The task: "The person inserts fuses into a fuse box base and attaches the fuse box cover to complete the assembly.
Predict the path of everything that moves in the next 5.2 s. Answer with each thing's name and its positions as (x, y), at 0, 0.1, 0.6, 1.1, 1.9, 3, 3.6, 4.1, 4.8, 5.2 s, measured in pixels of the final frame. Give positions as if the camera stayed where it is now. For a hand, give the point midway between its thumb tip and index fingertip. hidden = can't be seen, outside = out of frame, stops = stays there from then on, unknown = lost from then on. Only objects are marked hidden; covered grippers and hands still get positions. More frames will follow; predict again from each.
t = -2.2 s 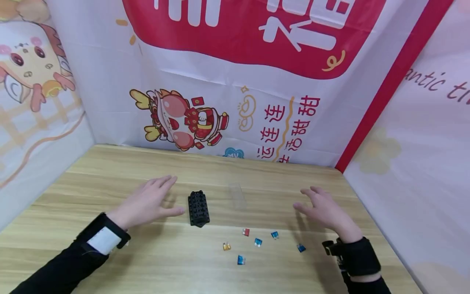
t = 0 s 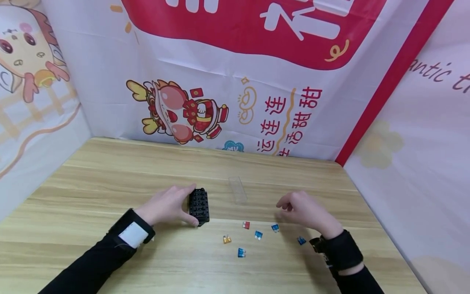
right hand: (275, 210) (273, 212) (270, 218) (268, 222) (268, 225) stops

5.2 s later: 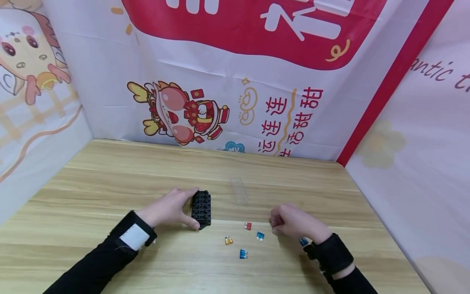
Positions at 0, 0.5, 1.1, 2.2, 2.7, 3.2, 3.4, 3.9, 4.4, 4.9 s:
blue blade fuse: hidden hidden (269, 221) (259, 211) (240, 199) (224, 192) (219, 192) (209, 192) stops
right hand: (270, 228) (270, 227) (267, 220) (257, 211) (236, 200) (220, 193) (217, 192) (206, 191) stops

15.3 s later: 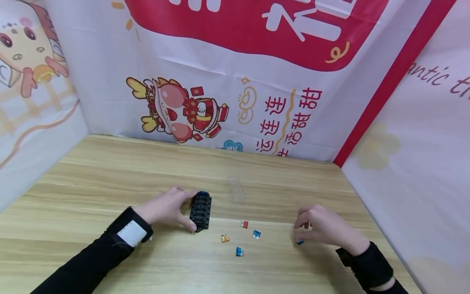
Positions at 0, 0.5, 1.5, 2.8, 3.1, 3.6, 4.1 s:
blue blade fuse: (300, 241) (300, 240) (299, 241) (294, 222) (295, 220) (290, 218) (289, 217)
right hand: (290, 234) (296, 240) (297, 241) (290, 222) (291, 220) (286, 219) (286, 218)

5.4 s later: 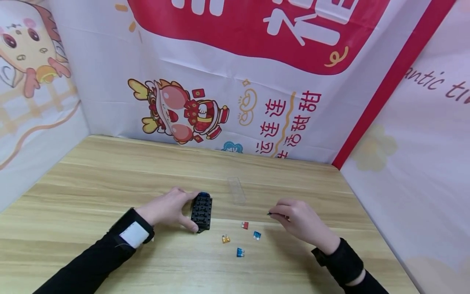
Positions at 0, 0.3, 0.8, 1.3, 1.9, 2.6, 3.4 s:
blue blade fuse: (270, 213) (263, 209) (245, 202) (226, 196) (218, 194) (208, 191) (205, 193)
right hand: (267, 216) (261, 213) (243, 205) (223, 199) (215, 196) (205, 193) (201, 194)

